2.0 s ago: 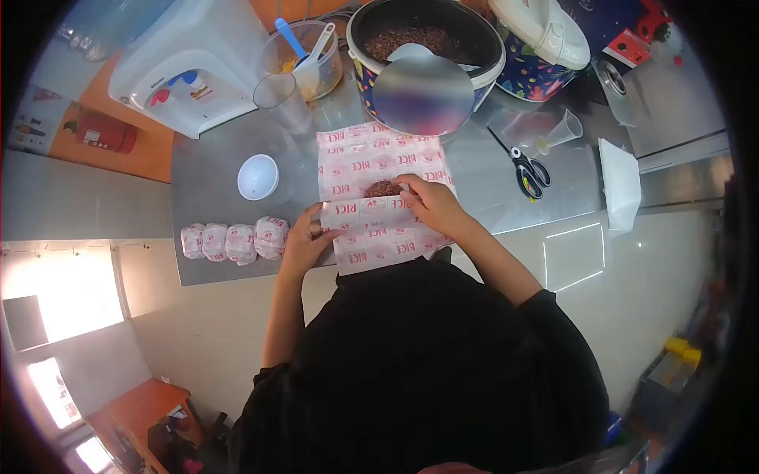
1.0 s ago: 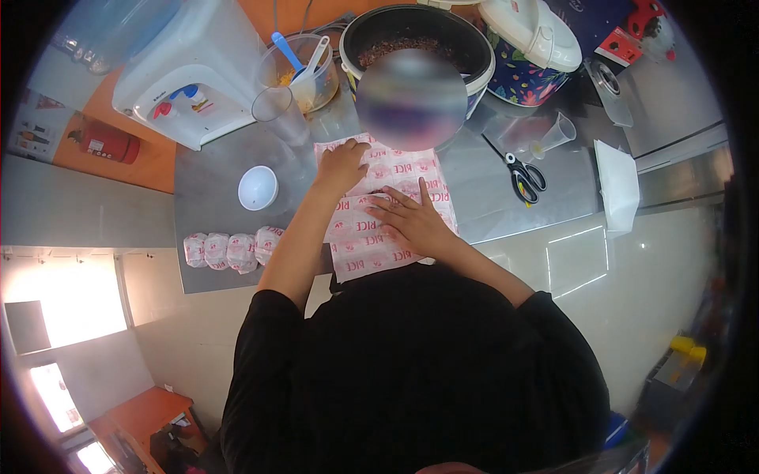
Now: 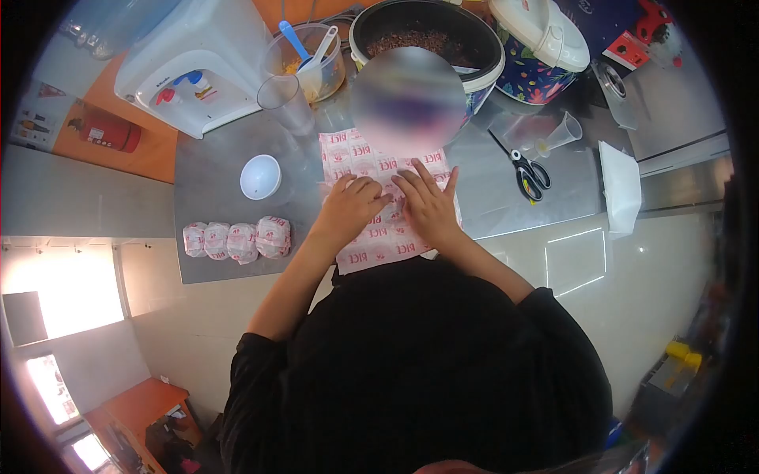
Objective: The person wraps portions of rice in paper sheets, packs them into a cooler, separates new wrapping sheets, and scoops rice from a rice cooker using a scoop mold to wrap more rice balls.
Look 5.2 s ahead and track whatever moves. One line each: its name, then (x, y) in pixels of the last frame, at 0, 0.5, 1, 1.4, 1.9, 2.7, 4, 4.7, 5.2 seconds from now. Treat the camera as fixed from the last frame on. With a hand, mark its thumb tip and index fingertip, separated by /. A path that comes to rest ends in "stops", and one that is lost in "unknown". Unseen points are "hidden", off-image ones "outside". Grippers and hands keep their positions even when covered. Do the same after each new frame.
paper-wrapped rice ball: (387, 194) (384, 202) (387, 205) (383, 198) (386, 199) (392, 202) (340, 263) (261, 242) (256, 246)
left hand: (375, 207)/(389, 198) (355, 219)/(361, 207) (356, 229)/(359, 215) (354, 200)/(351, 185) (361, 219)/(364, 217) (378, 215)/(372, 191) (341, 270)/(308, 263) (194, 232)/(195, 239) (203, 227)/(208, 220)
right hand: (407, 198)/(398, 180) (420, 211)/(408, 198) (424, 220)/(411, 210) (418, 198)/(413, 182) (415, 211)/(410, 205) (407, 229)/(408, 210) (343, 270)/(328, 258) (252, 239)/(262, 234) (247, 246)/(264, 232)

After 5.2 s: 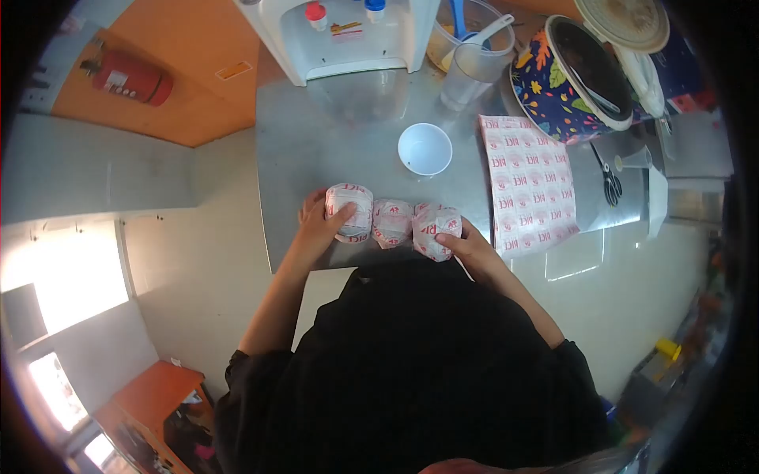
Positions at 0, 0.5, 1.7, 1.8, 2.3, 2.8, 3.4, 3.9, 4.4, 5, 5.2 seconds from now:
paper-wrapped rice ball: (438, 231) (432, 224) (529, 372) (527, 380) (530, 355) (505, 327) (502, 279) (464, 306) (467, 313) (426, 312) (461, 337)
paper-wrapped rice ball: (349, 207) (371, 231) (567, 400) (569, 408) (596, 335) (567, 294) (553, 263) (506, 303) (500, 312) (474, 305) (512, 330)
paper-wrapped rice ball: (352, 233) (376, 253) (542, 401) (543, 410) (571, 341) (545, 292) (538, 256) (497, 291) (489, 305) (517, 311) (517, 311)
paper-wrapped rice ball: (393, 223) (400, 223) (547, 387) (547, 397) (557, 349) (529, 312) (523, 271) (480, 301) (477, 310) (491, 316) (491, 316)
paper-wrapped rice ball: (423, 214) hidden (516, 340) (522, 350) (516, 311) (481, 299) (494, 261) (437, 299) (458, 318) (427, 322) (427, 322)
left hand: (347, 203)/(334, 193) (382, 248)/(351, 208) (578, 399)/(572, 373) (580, 411)/(572, 387) (612, 330)/(588, 331) (581, 289)/(557, 301) (563, 263)/(547, 269) (516, 307)/(498, 310) (496, 302)/(479, 305) (470, 301)/(481, 315) (476, 313)/(487, 325)
right hand: (440, 232)/(436, 214) (447, 220)/(421, 208) (541, 393)/(550, 371) (537, 402)/(550, 380) (531, 373)/(550, 355) (497, 342)/(518, 331) (496, 290)/(510, 285) (455, 314)/(471, 315) (448, 304)/(457, 308) (430, 306)/(417, 321) (435, 320)/(422, 333)

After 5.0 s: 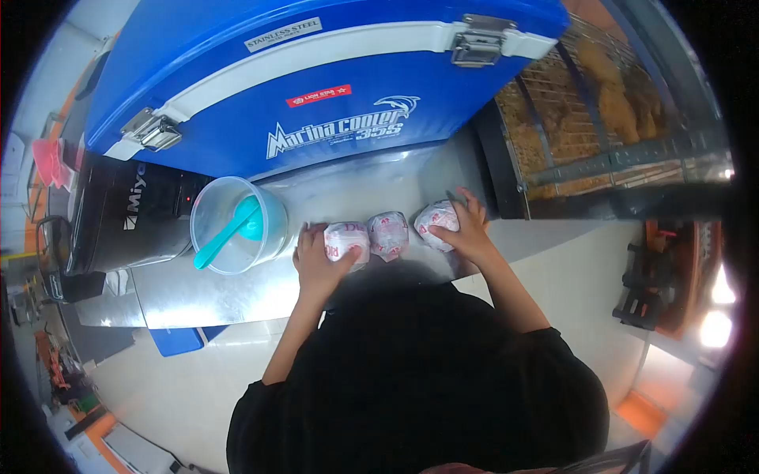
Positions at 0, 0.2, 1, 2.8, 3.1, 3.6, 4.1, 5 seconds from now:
paper-wrapped rice ball: (439, 222) (364, 184) (321, 175) (321, 175) (321, 175) (321, 175) (321, 175) hidden
paper-wrapped rice ball: (345, 242) (268, 198) (271, 193) (271, 193) (271, 193) (271, 193) (271, 193) hidden
paper-wrapped rice ball: (429, 236) (429, 236) (429, 236) (429, 236) (435, 225) (434, 218) (263, 40) (235, 167)
blue cooler lid: (308, 24) (308, 24) (262, 13) hidden hidden outside stops
left hand: (355, 249)/(329, 224) (340, 225)/(315, 205) (194, 194)/(194, 176) (159, 102)/(144, 101) (152, 101)/(140, 101) (142, 110)/(135, 100) (135, 129)/(131, 115) (121, 119)/(136, 115)
right hand: (431, 235)/(449, 204) (422, 207)/(438, 181) (218, 42)/(189, 17) (128, 16)/(136, 11) (358, 206)/(375, 196) (321, 208)/(351, 185) (183, 43)/(195, 32) (222, 147)/(201, 142)

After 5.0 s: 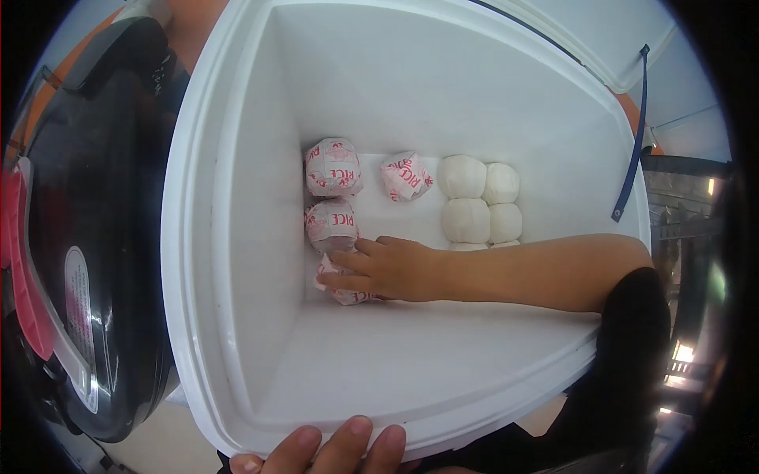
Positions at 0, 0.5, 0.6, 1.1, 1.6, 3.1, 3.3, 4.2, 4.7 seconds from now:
paper-wrapped rice ball: (406, 177) (406, 177) (406, 177) (406, 177) (406, 177) (402, 170) (391, 174) (382, 177) (382, 177)
paper-wrapped rice ball: hidden (407, 282) (407, 282) (407, 282) (407, 282) (407, 282) (407, 282) (409, 268) (390, 275)
left hand: (400, 467)/(389, 417) (436, 471)/(426, 420) outside/(365, 432) (413, 471)/(381, 433) outside/(393, 445) outside/(395, 434) outside/(412, 440) outside/(404, 437) outside/(400, 443)
right hand: (372, 291)/(331, 270) (359, 279)/(345, 248) (367, 280)/(348, 251) (367, 286)/(353, 280) (336, 244)/(351, 236) (439, 198)/(392, 186) (411, 187)/(373, 172) (422, 269)/(428, 256) (387, 264)/(387, 251)

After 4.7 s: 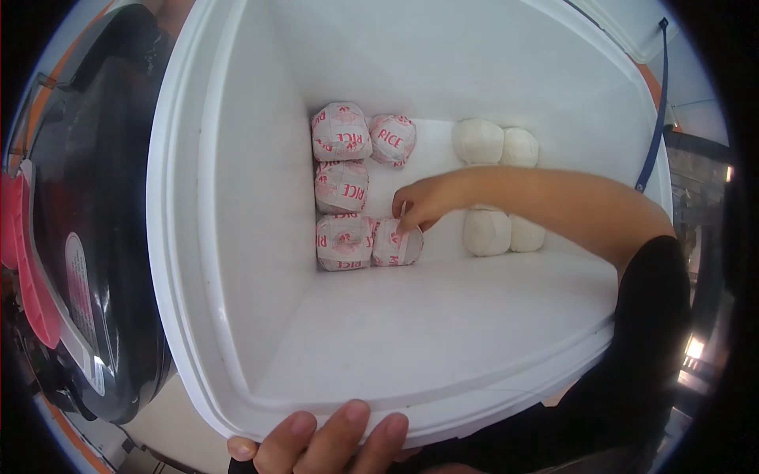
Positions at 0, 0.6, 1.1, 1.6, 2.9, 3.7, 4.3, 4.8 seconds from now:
paper-wrapped rice ball: hidden (490, 325) (490, 325) (490, 325) (490, 325) (514, 355) (421, 127) (395, 134)
paper-wrapped rice ball: hidden (465, 452) (456, 348) hidden (393, 199) stops
left hand: (413, 466)/(394, 427) (404, 423)/(383, 408) (410, 435)/(404, 438) (407, 428)/(393, 426) (421, 446)/(380, 417) (422, 450)/(378, 423) (419, 444)/(391, 412) (422, 449)/(389, 413)
right hand: (397, 231)/(399, 217) (572, 466)/(571, 442) (448, 360)/(464, 326) unknown

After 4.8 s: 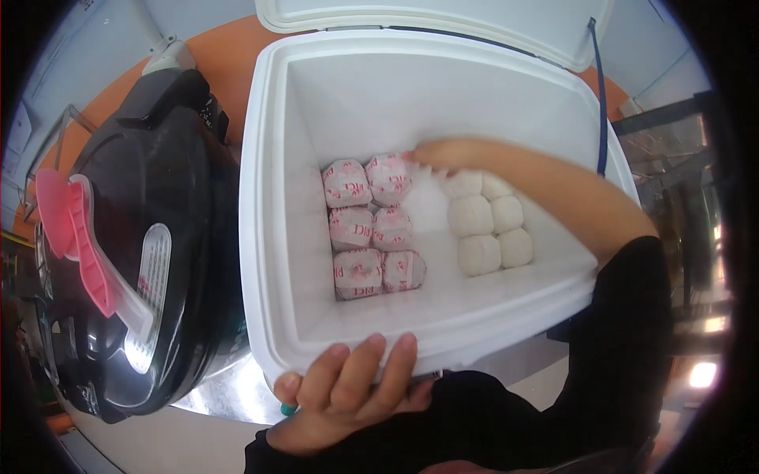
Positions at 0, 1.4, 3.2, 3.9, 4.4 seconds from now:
paper-wrapped rice ball: hidden (442, 180) (382, 220) stops
paper-wrapped rice ball: hidden hidden (696, 307) (397, 266) (415, 287)
blue cooler lid: (433, 19) (433, 19) (433, 19) (433, 19) outside
left hand: (433, 388)/(401, 344) (428, 383)/(403, 342) (417, 370)/(400, 341) (419, 393)/(401, 352) (429, 363)/(397, 329)
right hand: (401, 152)/(413, 159) (432, 178)/(442, 165) (687, 306)/(661, 212) (403, 264)/(414, 241) unknown

